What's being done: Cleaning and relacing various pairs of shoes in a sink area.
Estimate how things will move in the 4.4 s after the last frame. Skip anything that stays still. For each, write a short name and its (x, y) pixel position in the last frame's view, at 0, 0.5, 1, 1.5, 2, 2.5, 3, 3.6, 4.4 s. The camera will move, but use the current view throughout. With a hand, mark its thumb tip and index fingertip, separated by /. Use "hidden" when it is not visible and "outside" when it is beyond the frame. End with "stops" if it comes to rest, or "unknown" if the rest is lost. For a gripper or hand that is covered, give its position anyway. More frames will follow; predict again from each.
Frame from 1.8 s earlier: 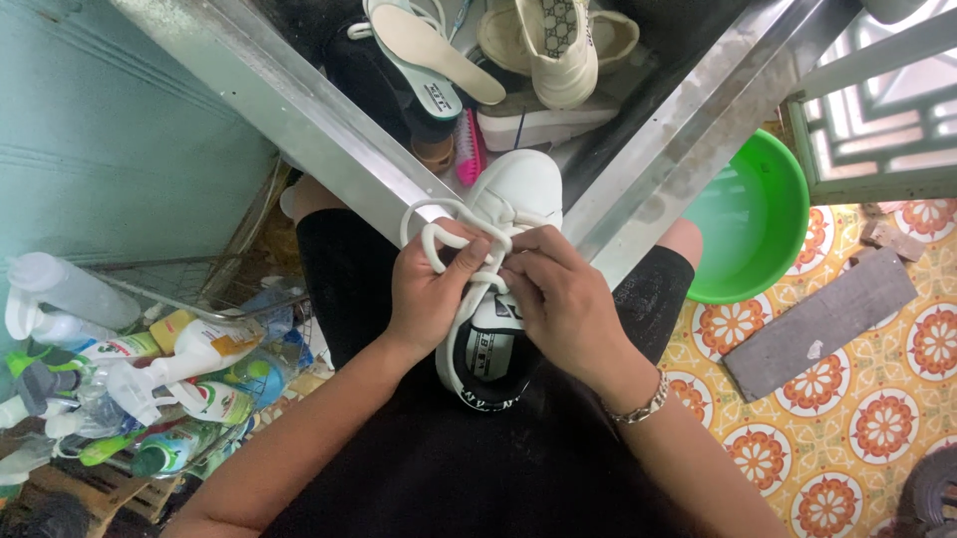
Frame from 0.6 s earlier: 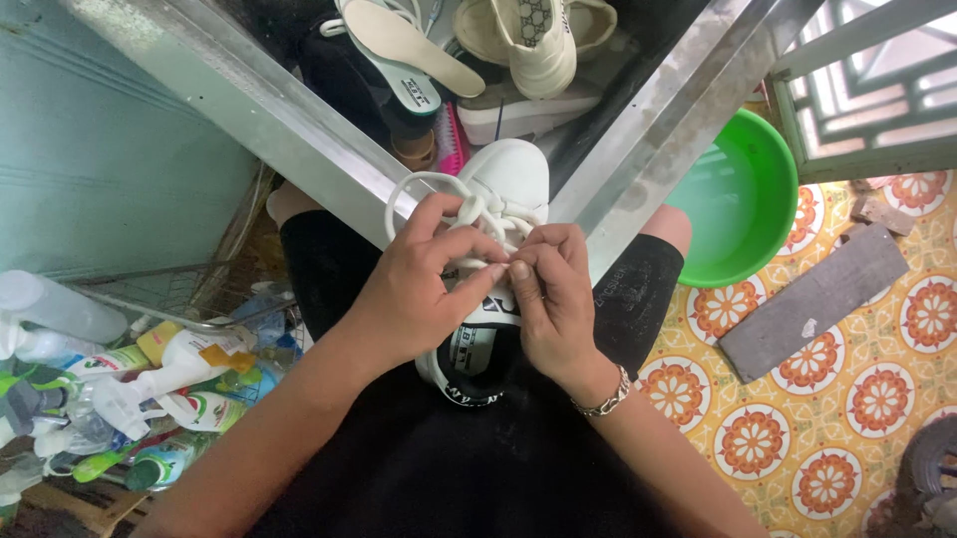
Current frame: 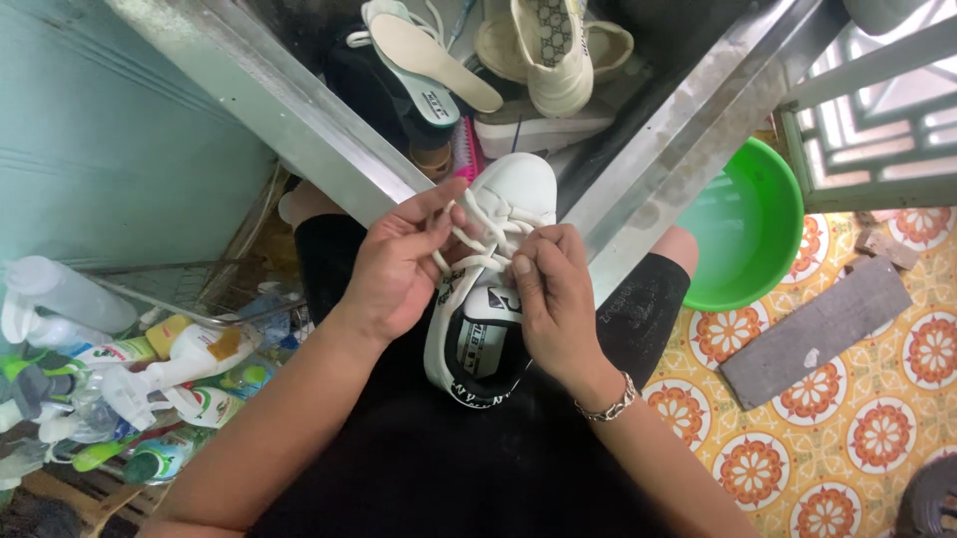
white sneaker with black lining: (492, 276) (487, 276) (490, 278) (493, 272) (489, 273) (485, 267) (506, 276) (511, 278) (499, 287)
white shoelace: (478, 236) (481, 230) (464, 227) (465, 224) (472, 219) (456, 222) (525, 254) (545, 270) (571, 296)
left hand: (445, 220)/(463, 186) (463, 248)/(464, 233) (459, 268)/(442, 273) (450, 265)/(393, 258) (495, 284)/(481, 224) (510, 371)/(501, 362) (446, 346)/(444, 340) (477, 345)/(452, 353) (466, 360)/(435, 369)
right hand: (516, 258)/(515, 271) (495, 257)/(499, 259) (490, 262)/(491, 256) (494, 254)/(498, 253) (539, 262)/(548, 237) (517, 256)/(528, 247) (558, 308)/(554, 298) (639, 286)/(620, 325) (686, 320)/(712, 343)

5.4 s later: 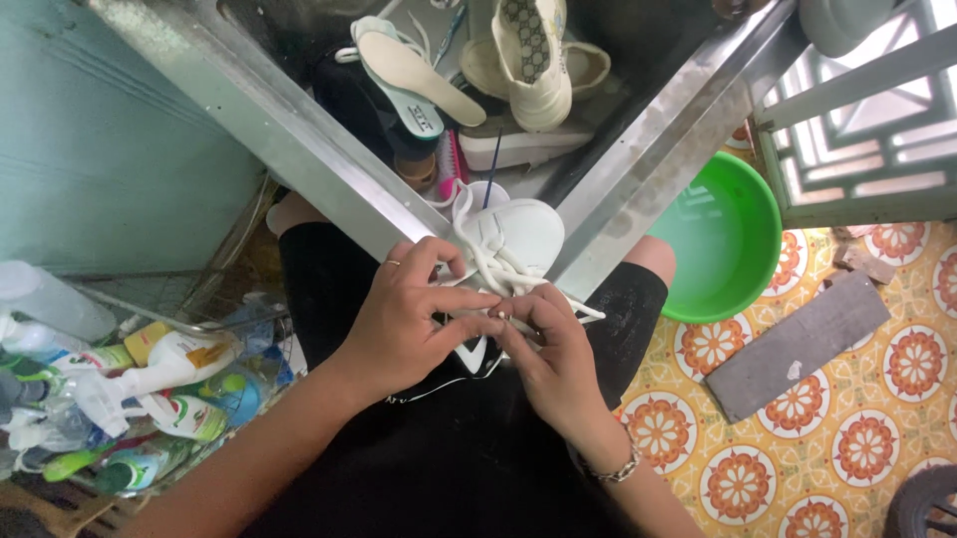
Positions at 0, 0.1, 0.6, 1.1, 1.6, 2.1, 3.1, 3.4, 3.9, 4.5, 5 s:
white sneaker with black lining: (481, 284) (481, 272) (479, 279) (473, 283) (473, 273) (472, 271) (459, 301) (458, 304) (459, 297) (462, 292) (483, 302)
white shoelace: (496, 269) (493, 261) (491, 260) (488, 262) (492, 261) (482, 261) (462, 262) (468, 265) (470, 254) (476, 268) (515, 297)
left hand: (494, 326)/(493, 296) (498, 330)/(495, 295) (481, 311)/(484, 299) (456, 286)/(450, 280) (471, 305)/(466, 293) (464, 310)/(455, 309) (491, 347)/(482, 258) (473, 311)/(480, 295) (458, 288)/(460, 285) (457, 284)/(455, 288) (482, 304)/(477, 301)
right hand: (494, 326)/(494, 313) (495, 320)/(495, 308) (501, 318)/(505, 289) (483, 321)/(482, 296) (486, 319)/(492, 286) (476, 327)/(477, 304) (465, 302)/(463, 293) (468, 317)/(470, 287) (452, 303)/(474, 260) (474, 313)/(483, 297) (532, 336)/(514, 346)

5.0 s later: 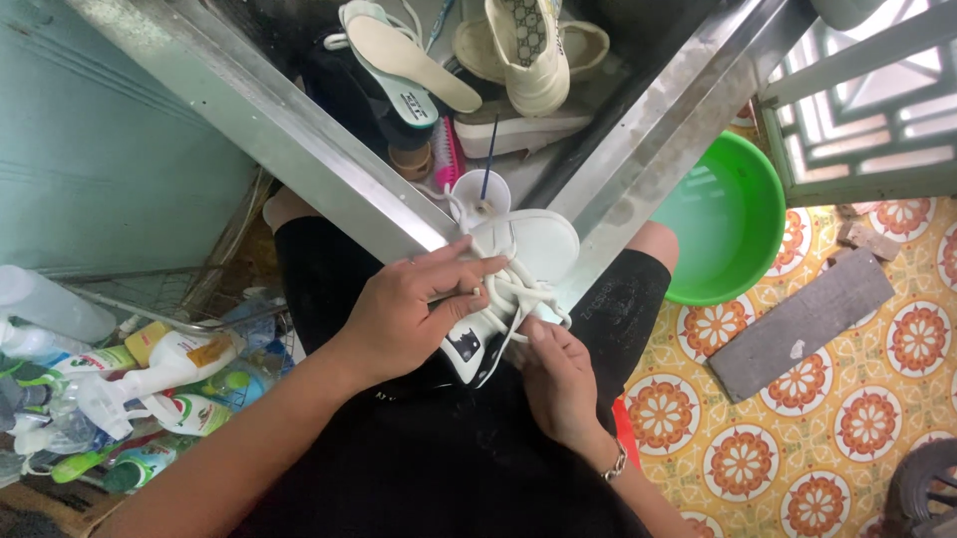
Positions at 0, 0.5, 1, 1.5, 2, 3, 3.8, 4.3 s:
white shoelace: (519, 291) (528, 297) (537, 312) (531, 302) (533, 302) (537, 306) (535, 304) (527, 308)
left hand: (485, 302)/(480, 298) (490, 315)/(479, 307) (504, 339)/(513, 324) (503, 350)/(513, 336) (513, 342)/(501, 338) (514, 366)/(483, 368) (515, 341)/(502, 334) (501, 345)/(493, 345)
right hand: (537, 331)/(519, 342) (621, 335)/(596, 378) (567, 321)/(581, 325) (523, 350)/(529, 345) (521, 351)/(531, 358) (539, 334)/(530, 357) (545, 337)/(538, 359) (515, 365)/(525, 364)

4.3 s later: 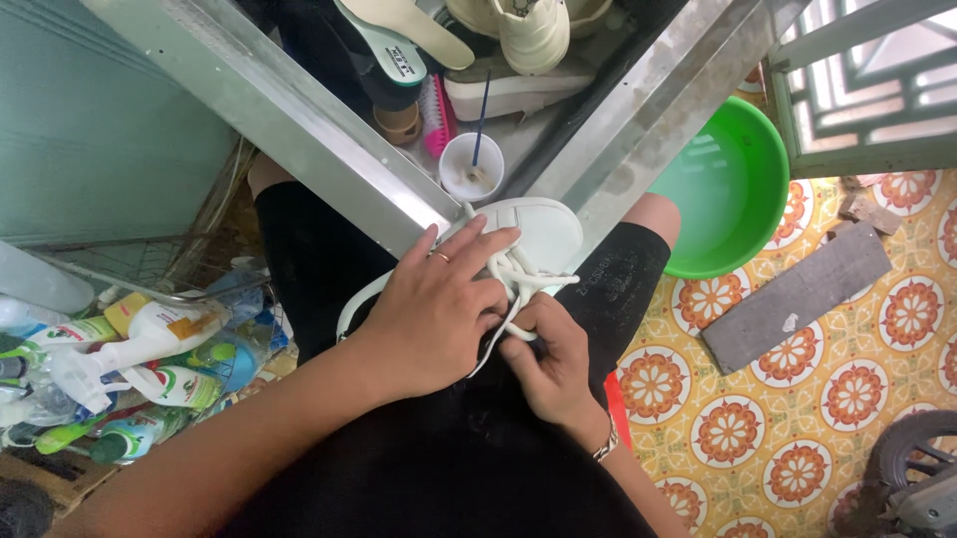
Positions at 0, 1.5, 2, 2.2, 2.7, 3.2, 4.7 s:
white sneaker with black lining: (487, 276) (485, 273) (483, 276) (473, 277) (448, 288) (454, 313) (464, 260)
white shoelace: (520, 281) (515, 277) (521, 279) (516, 273) (463, 245) (484, 289) (513, 272)
left hand: (491, 320)/(483, 319) (484, 323)/(478, 323) (481, 307)/(477, 287) (467, 289)/(460, 241) (445, 266)/(446, 225) (455, 280)/(456, 260) (489, 228)/(480, 224)
right hand: (505, 340)/(517, 339) (489, 346)/(538, 349) (502, 338)/(544, 330) (542, 311)/(559, 283) (477, 259)/(481, 256) (499, 356)/(515, 350) (504, 287)/(509, 239)

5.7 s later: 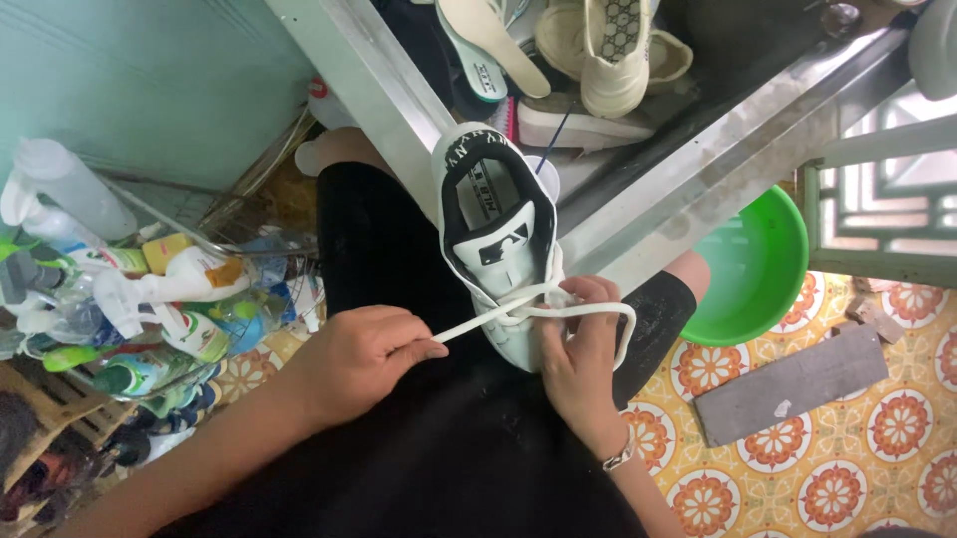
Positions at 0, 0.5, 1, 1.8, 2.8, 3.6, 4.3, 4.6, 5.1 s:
white sneaker with black lining: (501, 247) (547, 241) (535, 241) (546, 241) (536, 243) (538, 243) (545, 247) stops
white shoelace: (526, 302) (560, 284) (580, 321) (563, 305) (544, 304) (542, 323) (569, 308) (564, 315) (559, 318)
left hand: (440, 352)/(433, 352) (519, 336)/(497, 325) (511, 305)/(500, 303) (525, 298)/(539, 293) (510, 305)/(503, 307) (518, 310)/(515, 308) (526, 313)/(521, 315) (532, 317)/(531, 318) (549, 314)/(534, 301)
right hand: (546, 305)/(570, 284) (595, 284)/(595, 311) (689, 328)/(676, 347) (538, 326)/(571, 296) (511, 319)/(549, 291) (527, 332)/(538, 345) (529, 325)/(539, 333) (543, 334)/(527, 321) (548, 341)/(540, 342)

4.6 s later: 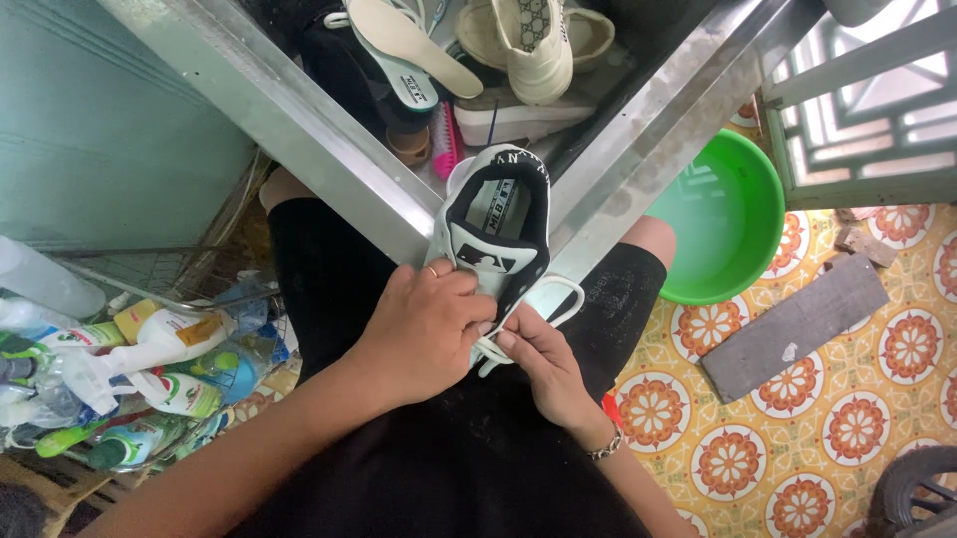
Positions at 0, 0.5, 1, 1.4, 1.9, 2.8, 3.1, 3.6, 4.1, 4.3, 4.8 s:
white sneaker with black lining: (490, 257) (484, 257) (480, 253) (480, 246) (483, 255) (485, 277) (512, 284) (513, 298) (493, 307) (492, 302) (508, 314)
white shoelace: (516, 317) (512, 321) (511, 311) (488, 292) (488, 311) (477, 331) (456, 322) (474, 334) (411, 295) (432, 311) (397, 263)
left hand: (480, 327)/(481, 327) (494, 321)/(480, 310) (460, 347)/(464, 298) (440, 302)/(465, 282) (453, 327)/(461, 302) (437, 352)/(427, 332) (439, 316)/(428, 289) (470, 318)/(462, 270) (348, 240)/(338, 239) (392, 246)/(371, 211) (283, 162)/(277, 171)
right hand: (503, 338)/(485, 329) (509, 344)/(502, 347) (550, 308)/(592, 277) (501, 292)/(486, 272) (463, 332)/(494, 291) (494, 281)/(521, 294) (517, 298)/(544, 324) (521, 311)/(540, 334) (506, 335)/(525, 348) (492, 341)/(518, 344) (511, 367)/(527, 355)

